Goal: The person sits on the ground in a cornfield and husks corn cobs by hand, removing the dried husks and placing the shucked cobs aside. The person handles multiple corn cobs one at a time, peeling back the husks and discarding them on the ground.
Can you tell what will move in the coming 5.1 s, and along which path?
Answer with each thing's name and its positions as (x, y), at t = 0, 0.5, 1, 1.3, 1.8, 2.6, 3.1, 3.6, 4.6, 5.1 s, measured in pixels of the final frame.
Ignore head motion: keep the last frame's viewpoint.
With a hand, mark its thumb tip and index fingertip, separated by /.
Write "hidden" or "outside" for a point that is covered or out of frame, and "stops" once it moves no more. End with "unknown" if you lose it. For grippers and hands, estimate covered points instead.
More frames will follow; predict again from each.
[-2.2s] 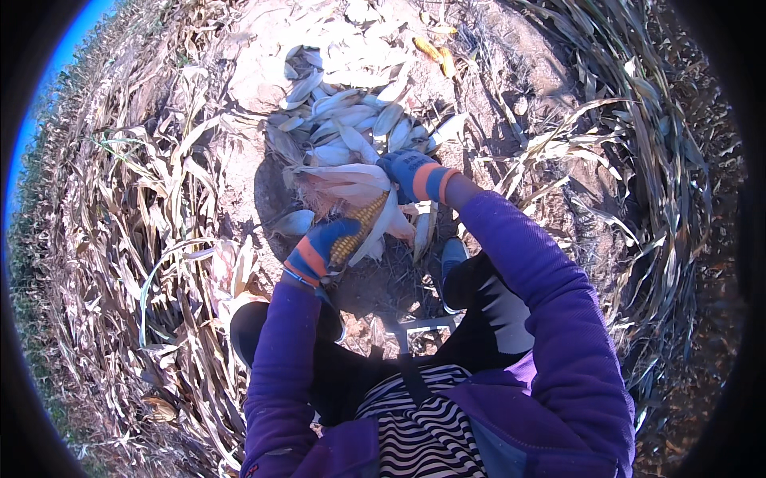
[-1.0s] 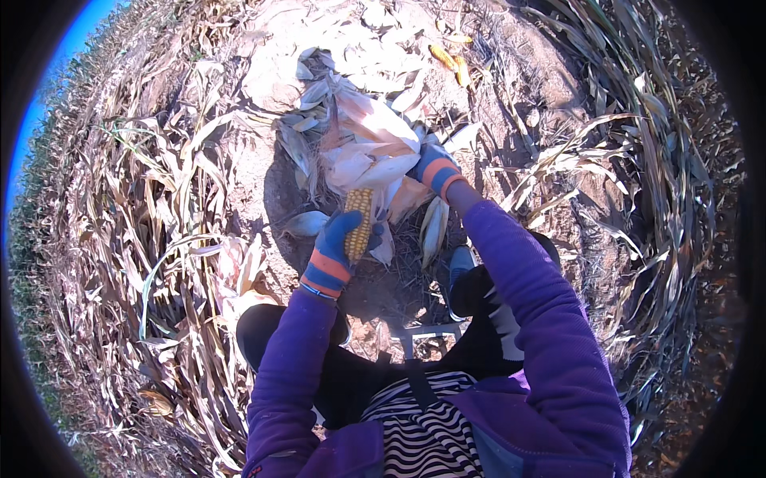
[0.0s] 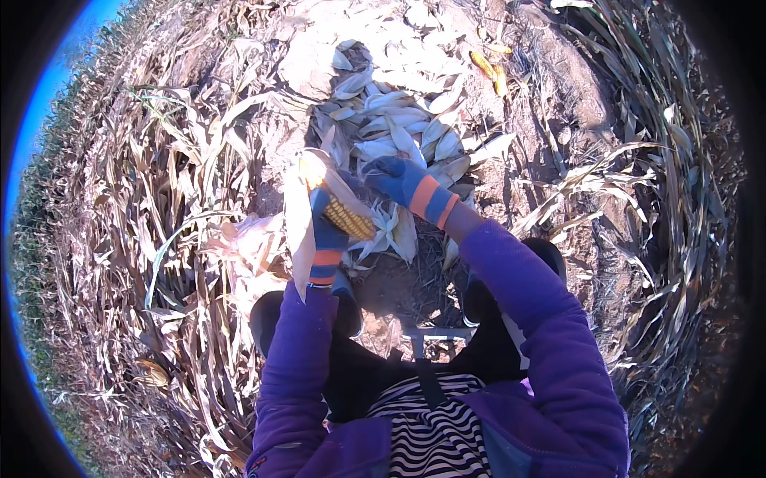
yellow corn cob: (340, 210) (371, 203) (393, 202) (406, 211) (396, 209) (385, 209) (375, 216) (380, 228) (495, 53) (495, 53)
thin pale husk leaves: (302, 203) (341, 202) (378, 191) (387, 198) (322, 176) (311, 178) (295, 179) (297, 186) hidden hidden
left hand: (305, 194)/(323, 174) (330, 173)/(355, 164) (392, 203)/(376, 164) (399, 200)/(388, 172) (351, 178)/(362, 174) (348, 188)/(340, 177) (324, 193)/(319, 185) (332, 188)/(323, 189) (411, 309)/(427, 271) (424, 305)/(425, 278)
right hand: (369, 178)/(366, 178) (377, 203)/(382, 186) (413, 152)/(408, 149) (411, 160)/(407, 150) (394, 185)/(399, 158) (394, 231)/(393, 203) (384, 240)/(383, 209) (373, 246)/(372, 220) (491, 111)/(487, 111) (449, 202)/(450, 207)

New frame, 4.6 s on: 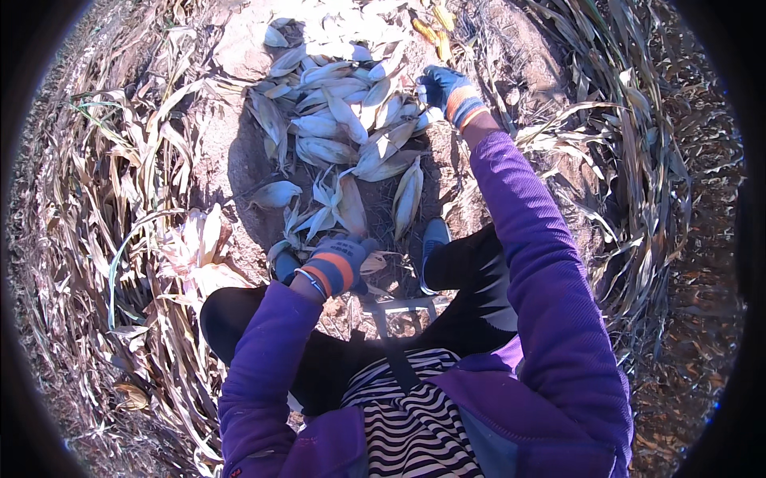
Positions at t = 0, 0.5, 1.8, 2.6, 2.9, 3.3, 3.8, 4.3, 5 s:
long ear of corn: (385, 146) (385, 146) (384, 130) (331, 131) (263, 177) (151, 275) (207, 272) (216, 271) (254, 268)
left hand: (361, 287)/(372, 245) (374, 282)/(371, 253) (375, 262)/(376, 234) (324, 191)/(314, 180) (289, 159)/(281, 149) (285, 159)/(285, 154) (294, 168)/(296, 163) (291, 168)/(296, 162) (312, 182)/(311, 168)
right hand: (422, 73)/(419, 73) (388, 172)/(389, 176) (368, 170)/(383, 163) (355, 200)/(343, 180) (344, 235)/(331, 194) (352, 253)/(338, 203) (350, 259)/(340, 205) (352, 259)/(344, 204) (352, 264)/(341, 219)

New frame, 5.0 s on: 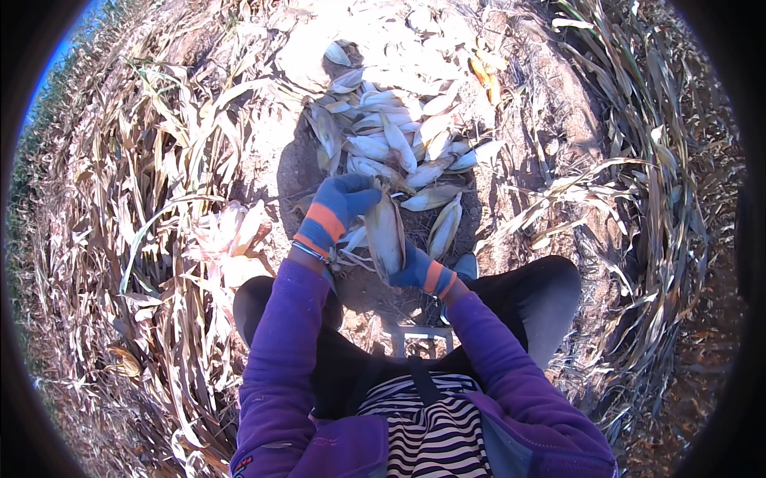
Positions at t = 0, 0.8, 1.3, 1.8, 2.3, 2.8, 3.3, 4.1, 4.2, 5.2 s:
long ear of corn: (384, 233) (382, 224) (386, 224) (391, 223) (389, 224) (388, 227) (380, 221) (368, 196) (369, 195) (385, 215)
left hand: (373, 195)/(372, 182) (362, 188)/(365, 180) (375, 181)/(377, 174) (379, 179)/(382, 171) (373, 177)/(374, 171) (373, 174)/(376, 167) (365, 164)/(366, 158) (349, 158)/(349, 150) (345, 156)/(345, 149) (357, 150)/(365, 150)
right hand: (389, 280)/(385, 236) (387, 276)/(390, 226) (382, 269)/(389, 222) (385, 181)/(394, 166) (379, 173)/(384, 163) (381, 190)/(384, 179) (372, 192)/(375, 181) (370, 202)/(371, 194) (370, 204)/(372, 197) (392, 187)/(392, 178)

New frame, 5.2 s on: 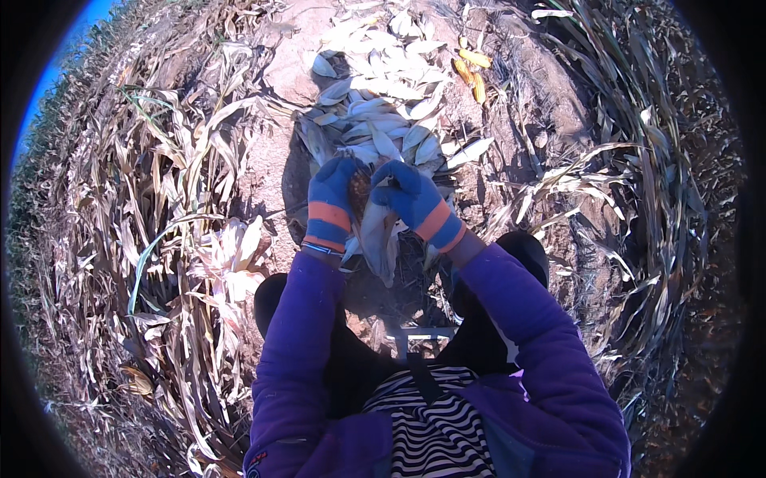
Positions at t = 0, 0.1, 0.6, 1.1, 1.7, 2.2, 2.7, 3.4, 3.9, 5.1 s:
long ear of corn: (373, 221) (363, 220) (329, 193) (287, 186) (314, 177) (355, 188) (363, 178) (305, 166) (337, 163) (383, 166)
pinkish corn husk: (378, 237) (377, 238) (381, 218) (371, 216) (388, 225) (412, 248) (417, 245) (398, 216) (409, 240) (352, 181)
left hand: (343, 161)/(351, 160) (320, 158)/(332, 158) (288, 162)/(291, 159) (227, 162)/(234, 154) (269, 139)/(278, 136) (321, 139)/(329, 136) (320, 136)/(332, 134) (247, 143)/(256, 134) (305, 136)/(318, 131) (316, 154)/(322, 146)
right hand: (377, 194)/(377, 185) (377, 202)/(375, 196) (418, 231)/(409, 224) (417, 232)/(414, 222) (393, 198)/(381, 169) (347, 168)/(352, 152) (387, 143)/(391, 144) (429, 144)/(440, 138) (359, 185)/(362, 162) (373, 175)/(378, 146)

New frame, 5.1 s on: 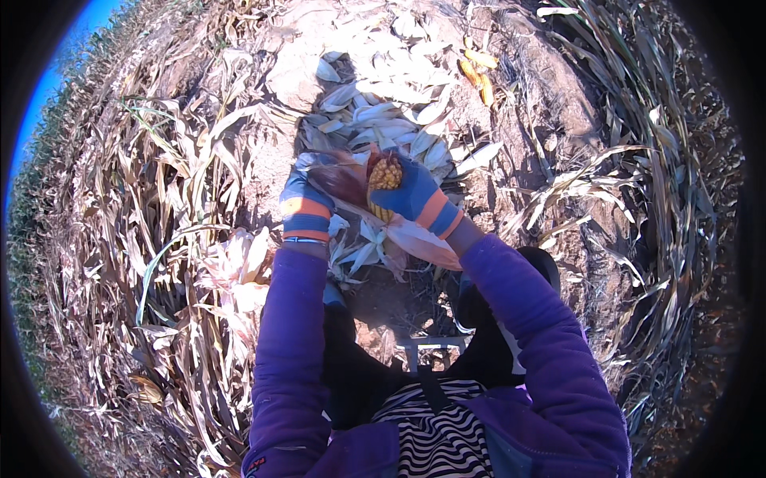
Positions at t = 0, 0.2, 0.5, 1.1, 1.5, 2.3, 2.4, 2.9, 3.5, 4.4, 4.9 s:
long ear of corn: (384, 182) (397, 168) (425, 149) (416, 167) (415, 171) (423, 177) (421, 179) (427, 180) (429, 181) (415, 181) (408, 180)
pinkish corn husk: (353, 197) (355, 214) (366, 186) (388, 227) (377, 215) (388, 238) (386, 242) (385, 245) (388, 249) (379, 252) (380, 249)
left hand: (314, 170)/(320, 161) (285, 175)/(285, 169) (245, 183)/(250, 179) (384, 180)/(370, 159) (322, 169)/(323, 169) (408, 217)/(393, 179) (407, 220)/(393, 182) (402, 222)/(392, 183) (407, 229)/(394, 194) (388, 217)/(376, 200) (382, 212)/(371, 201)
right hand: (374, 192)/(378, 161) (402, 159)/(403, 137) (439, 134)/(438, 124) (422, 144)/(429, 134) (433, 136)/(439, 130) (433, 145)/(439, 138) (435, 145)/(439, 139) (444, 139)/(443, 137) (447, 136)/(448, 133) (437, 169)/(436, 165) (408, 180)/(415, 163)

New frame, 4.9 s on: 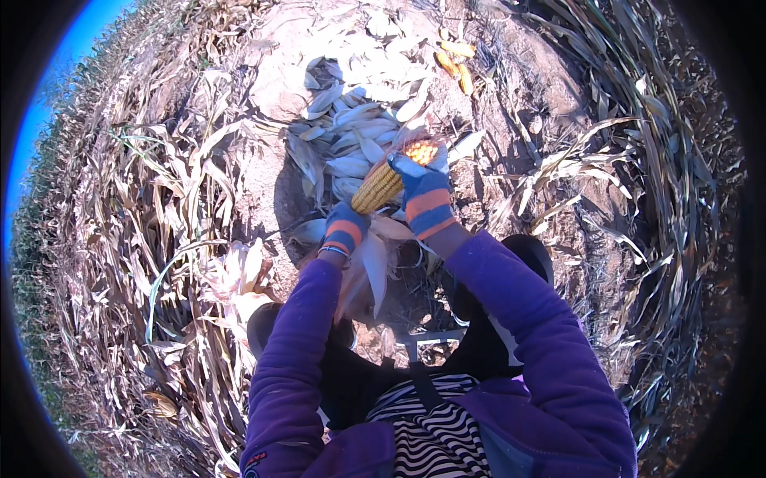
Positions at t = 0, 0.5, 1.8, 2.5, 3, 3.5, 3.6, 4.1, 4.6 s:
long ear of corn: (388, 179) (398, 164) (384, 194) (375, 203) (323, 181) (351, 208) (357, 224) (379, 231) (440, 62)
pinkish corn husk: (369, 249) (299, 200) (237, 250) stops
left hand: (368, 213)/(357, 203) (304, 191)/(286, 190) (339, 218)/(328, 196) (352, 240)/(342, 206) (312, 207)/(321, 207) (330, 215)/(342, 220) (339, 222)/(348, 229) (297, 193)/(309, 200) (296, 192)/(303, 188)
right hand: (382, 179)/(388, 162) (426, 132)/(434, 126) (410, 155)/(403, 155) (436, 135)/(432, 135) (395, 201)/(393, 202) (384, 203)/(378, 172) (385, 221)/(368, 192) (375, 238)/(380, 233) (451, 69)/(460, 67)

